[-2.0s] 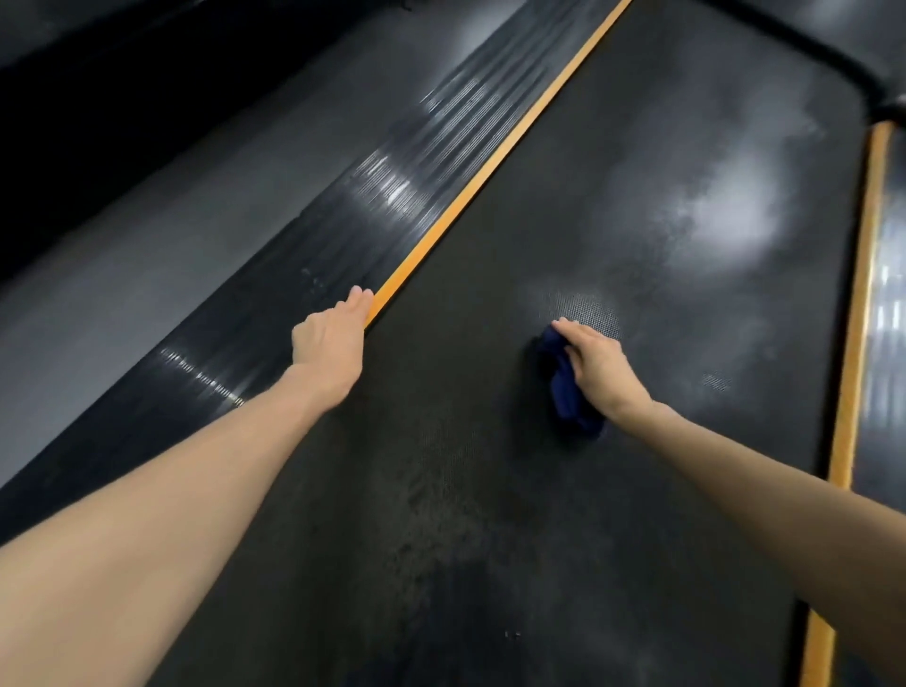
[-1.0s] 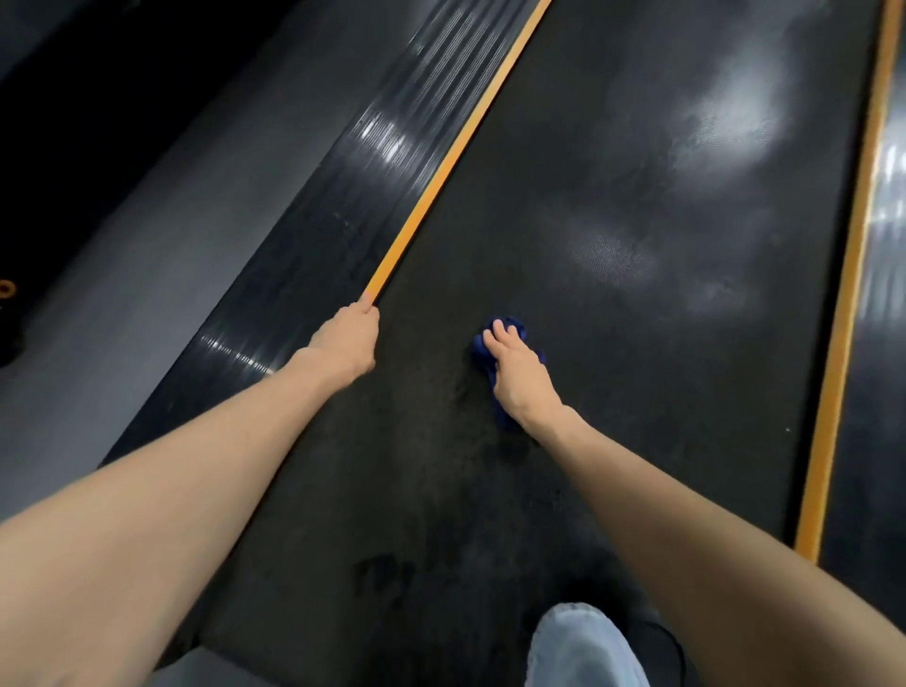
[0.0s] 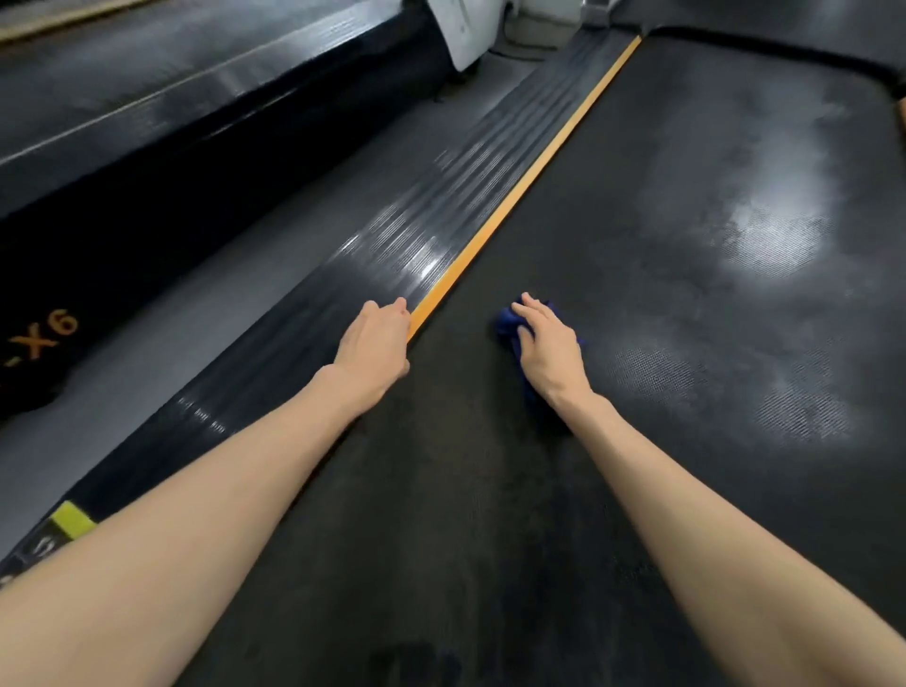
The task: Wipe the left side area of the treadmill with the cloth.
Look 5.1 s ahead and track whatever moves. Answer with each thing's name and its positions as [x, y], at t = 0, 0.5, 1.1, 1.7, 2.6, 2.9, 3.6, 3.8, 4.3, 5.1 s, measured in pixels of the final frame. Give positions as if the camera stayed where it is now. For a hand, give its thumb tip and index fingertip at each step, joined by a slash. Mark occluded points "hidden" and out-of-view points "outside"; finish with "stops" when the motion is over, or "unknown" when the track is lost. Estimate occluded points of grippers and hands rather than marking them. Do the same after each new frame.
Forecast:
dark blue cloth: [524, 347] [500, 354] [443, 427] [447, 435] [358, 569] [405, 453] [378, 510] [445, 457] [348, 578] [289, 678]
left hand: [389, 346]/[401, 321] [376, 357]/[398, 331] [385, 348]/[400, 319] [380, 364]/[395, 344] [305, 430]/[328, 408] [272, 447]/[295, 420] [288, 452]/[300, 429] [292, 444]/[310, 426] [301, 445]/[314, 415] [234, 502]/[260, 464]
right hand: [522, 327]/[513, 304] [504, 342]/[484, 318] [444, 415]/[404, 394] [455, 422]/[415, 407] [367, 560]/[321, 548] [407, 451]/[371, 412] [398, 509]/[356, 477] [455, 467]/[427, 421] [358, 573]/[309, 549] [301, 667]/[244, 658]

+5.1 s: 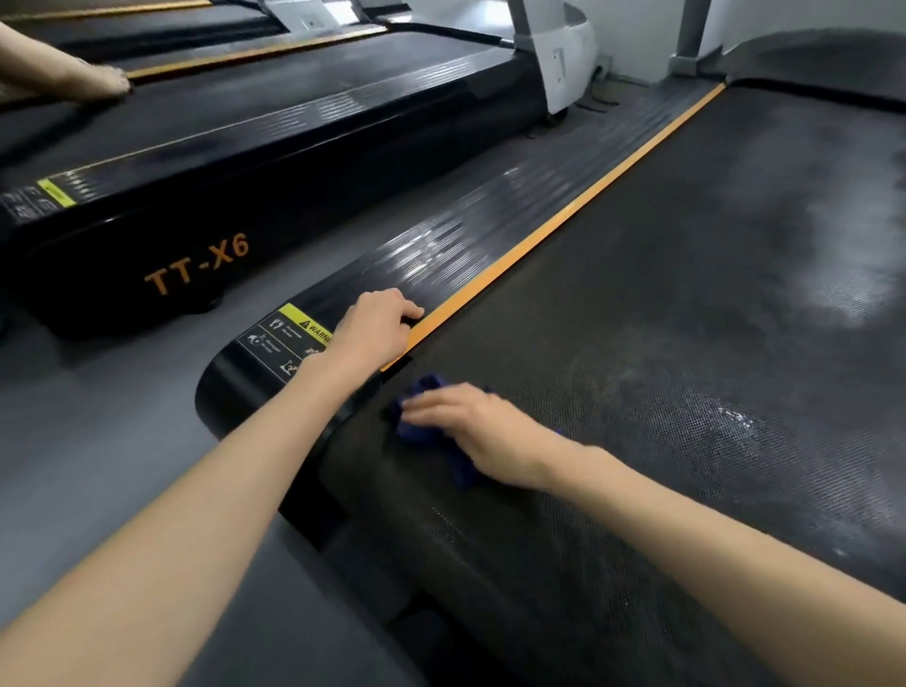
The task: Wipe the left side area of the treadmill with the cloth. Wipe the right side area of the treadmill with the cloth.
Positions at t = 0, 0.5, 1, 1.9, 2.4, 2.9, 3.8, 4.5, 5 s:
dark blue cloth: [439, 428] [443, 461] [463, 417] [457, 372] [535, 371] [627, 358] [749, 336] [850, 336] outside
left hand: [404, 317]/[420, 302] [423, 317]/[421, 299] [423, 317]/[421, 300] [373, 324]/[401, 315] [475, 328]/[500, 313] [681, 344]/[650, 310] [797, 316]/[802, 305] [873, 325]/[899, 318] outside
right hand: [449, 421]/[410, 407] [451, 458]/[407, 447] [480, 410]/[442, 396] [461, 366]/[429, 331] [540, 389]/[519, 335] [758, 324]/[734, 324] outside outside outside

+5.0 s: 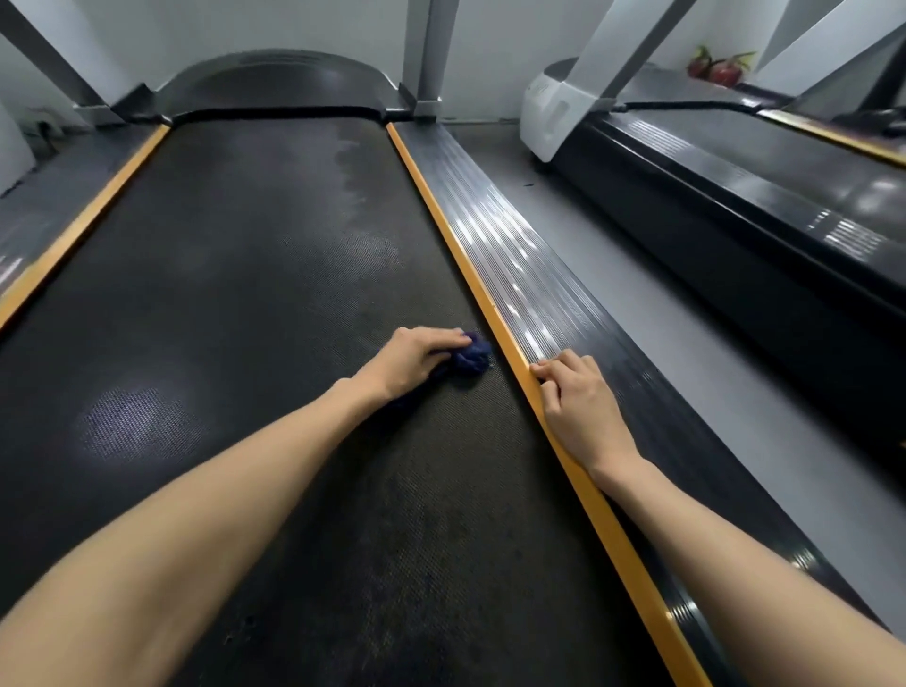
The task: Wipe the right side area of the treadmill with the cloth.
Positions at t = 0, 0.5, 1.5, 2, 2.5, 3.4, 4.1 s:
dark blue cloth: [449, 365] [463, 387] [329, 308] [389, 307] [434, 362] [355, 414] [368, 379]
left hand: [443, 354]/[460, 342] [464, 381]/[486, 370] [322, 303]/[311, 293] [381, 312]/[390, 292] [417, 360]/[424, 358] [341, 397]/[336, 372] [361, 373]/[370, 337]
right hand: [545, 370]/[530, 364] [543, 371]/[530, 363] [522, 344]/[517, 326] [521, 344]/[516, 325] [539, 402]/[530, 377] [571, 407]/[558, 399] [563, 411]/[561, 386]

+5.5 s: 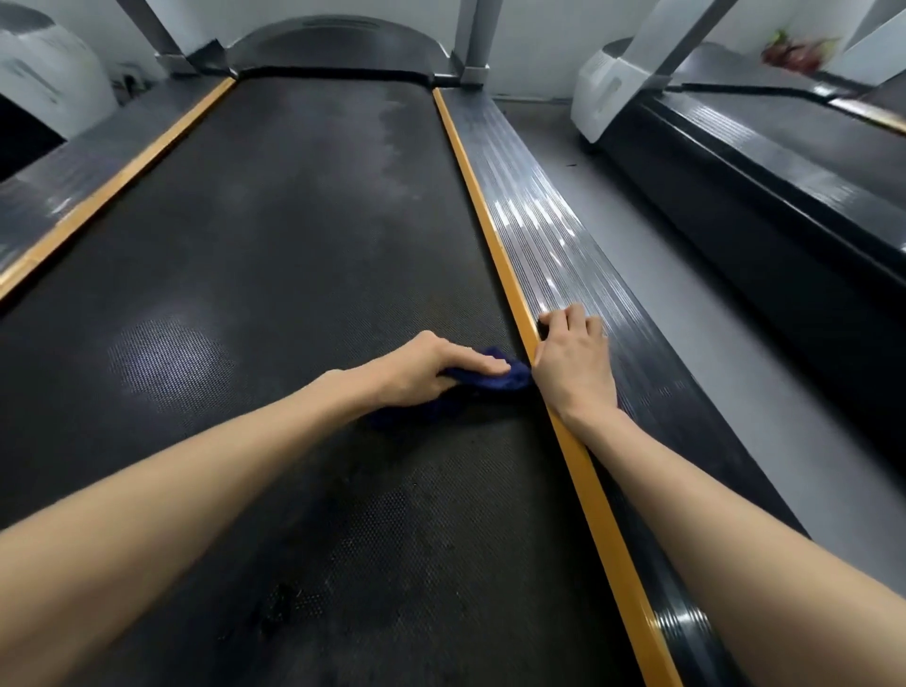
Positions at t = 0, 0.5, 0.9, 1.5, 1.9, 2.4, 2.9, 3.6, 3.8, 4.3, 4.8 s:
dark blue cloth: [464, 385] [463, 400] [455, 403] [450, 454] [455, 446] [481, 467] [483, 475] [416, 387] [457, 428] [394, 410] [214, 402]
left hand: [458, 377]/[499, 358] [455, 397]/[496, 377] [440, 393]/[475, 367] [430, 448]/[478, 422] [434, 439]/[478, 407] [461, 461]/[512, 439] [463, 453]/[518, 439] [398, 383]/[428, 369] [442, 420]/[482, 392] [386, 418]/[413, 391] [196, 426]/[214, 393]
right hand: [549, 335]/[547, 316] [547, 333]/[548, 317] [547, 334]/[548, 316] [548, 338]/[545, 318] [552, 337]/[544, 317] [556, 380]/[547, 339] [562, 396]/[551, 340] [552, 396]/[549, 343] [556, 401]/[549, 345] stops

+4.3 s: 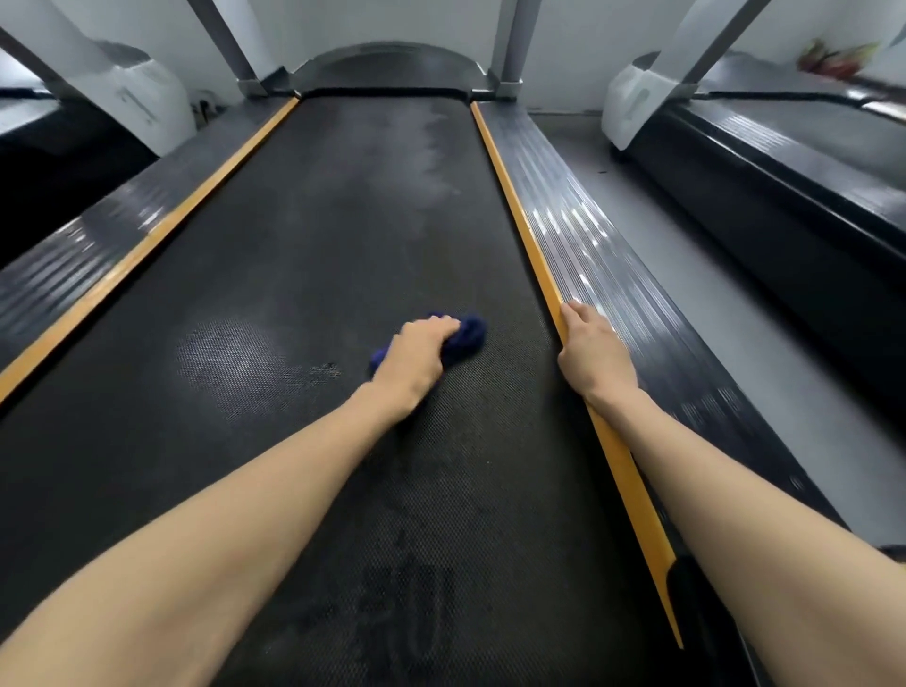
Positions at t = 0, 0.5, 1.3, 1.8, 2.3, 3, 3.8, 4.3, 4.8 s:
dark blue cloth: [439, 344] [301, 334] [384, 365] [354, 332] [465, 342] [502, 407] [520, 402] [500, 401] [519, 463]
left hand: [433, 349]/[454, 331] [289, 349]/[300, 328] [380, 368]/[397, 344] [332, 330]/[359, 304] [467, 347]/[490, 318] [497, 421]/[536, 398] [515, 405]/[545, 379] [500, 399]/[534, 373] [503, 472]/[549, 436]
right hand: [571, 339]/[569, 294] [571, 341]/[566, 299] [567, 341]/[564, 300] [567, 338]/[564, 295] [578, 330]/[567, 306] [576, 327]/[564, 307] [587, 353]/[572, 321] [617, 409]/[598, 367] [611, 405]/[598, 361]

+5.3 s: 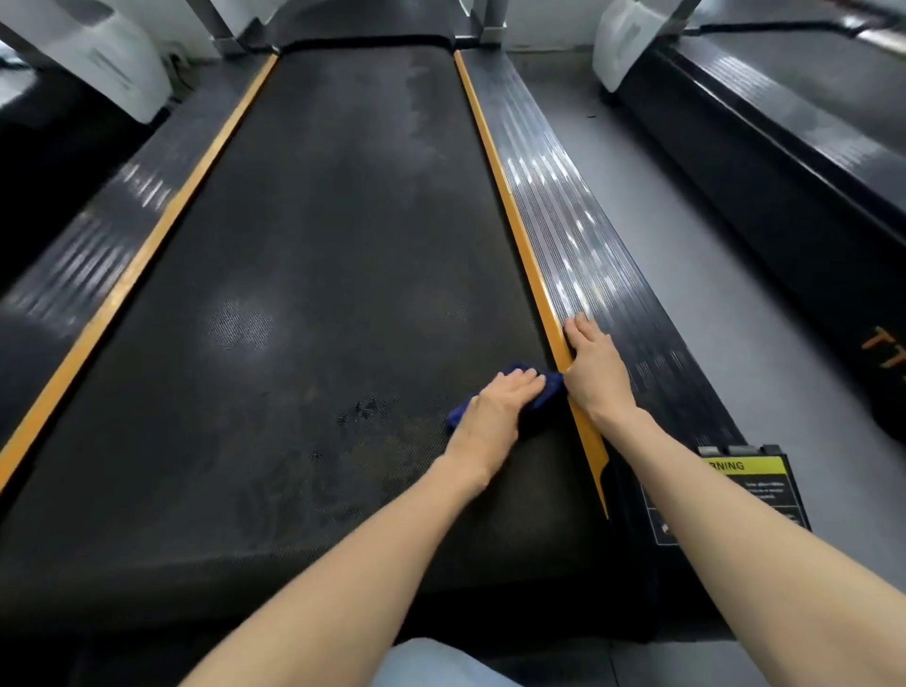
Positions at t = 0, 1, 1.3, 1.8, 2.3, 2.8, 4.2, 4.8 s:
dark blue cloth: [510, 397] [437, 372] [389, 341] [468, 404] [443, 367] [277, 393] [93, 466] [59, 495]
left hand: [508, 405]/[537, 364] [434, 373]/[451, 340] [376, 346]/[388, 315] [482, 325]/[487, 351] [261, 372]/[288, 365] [119, 404]/[142, 381] outside/[10, 410] [2, 433]/[18, 411]
right hand: [578, 358]/[574, 308] [577, 351]/[578, 307] [579, 354]/[575, 306] [561, 356]/[567, 310] [426, 369]/[428, 340] [271, 379]/[258, 352] [102, 455]/[43, 453] [92, 502]/[10, 501]

